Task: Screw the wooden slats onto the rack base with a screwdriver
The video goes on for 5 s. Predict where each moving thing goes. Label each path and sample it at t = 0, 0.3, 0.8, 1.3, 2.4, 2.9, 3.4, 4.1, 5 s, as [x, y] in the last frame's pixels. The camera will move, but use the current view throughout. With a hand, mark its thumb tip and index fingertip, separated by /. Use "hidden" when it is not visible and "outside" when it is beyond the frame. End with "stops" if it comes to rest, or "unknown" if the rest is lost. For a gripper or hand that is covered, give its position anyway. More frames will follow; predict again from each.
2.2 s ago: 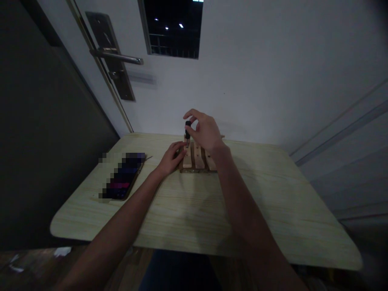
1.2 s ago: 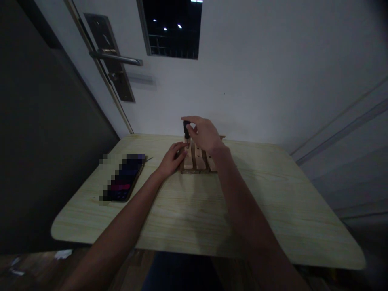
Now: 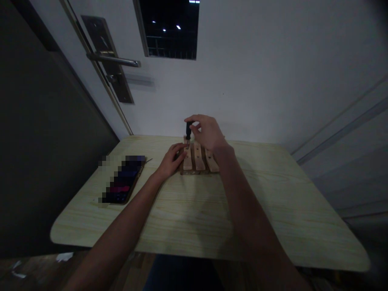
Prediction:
left hand: [186, 153]/[187, 146] [186, 154]/[187, 146] [186, 153]/[187, 146] [186, 154]/[187, 146] [179, 149]/[178, 153] [179, 149]/[176, 156] [183, 150]/[182, 146] [185, 151]/[186, 146] [184, 151]/[186, 146]
right hand: [192, 126]/[183, 122] [184, 130]/[185, 128] [186, 126]/[180, 123] [186, 127]/[181, 121] [187, 127]/[181, 122] [188, 128]/[181, 121] [187, 127]/[182, 123] [190, 128]/[182, 121] [191, 127]/[183, 121]

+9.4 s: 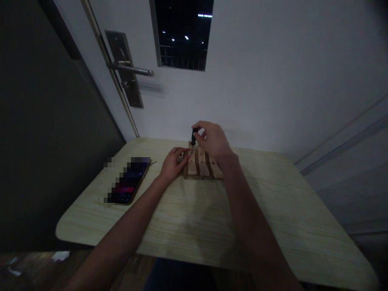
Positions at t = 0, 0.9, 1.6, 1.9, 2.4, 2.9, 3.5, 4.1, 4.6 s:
left hand: [189, 156]/[190, 151] [189, 156]/[190, 151] [189, 156]/[190, 151] [187, 155]/[188, 152] [182, 154]/[182, 156] [183, 152]/[179, 162] [185, 154]/[181, 165] [188, 155]/[183, 160] [190, 156]/[188, 153]

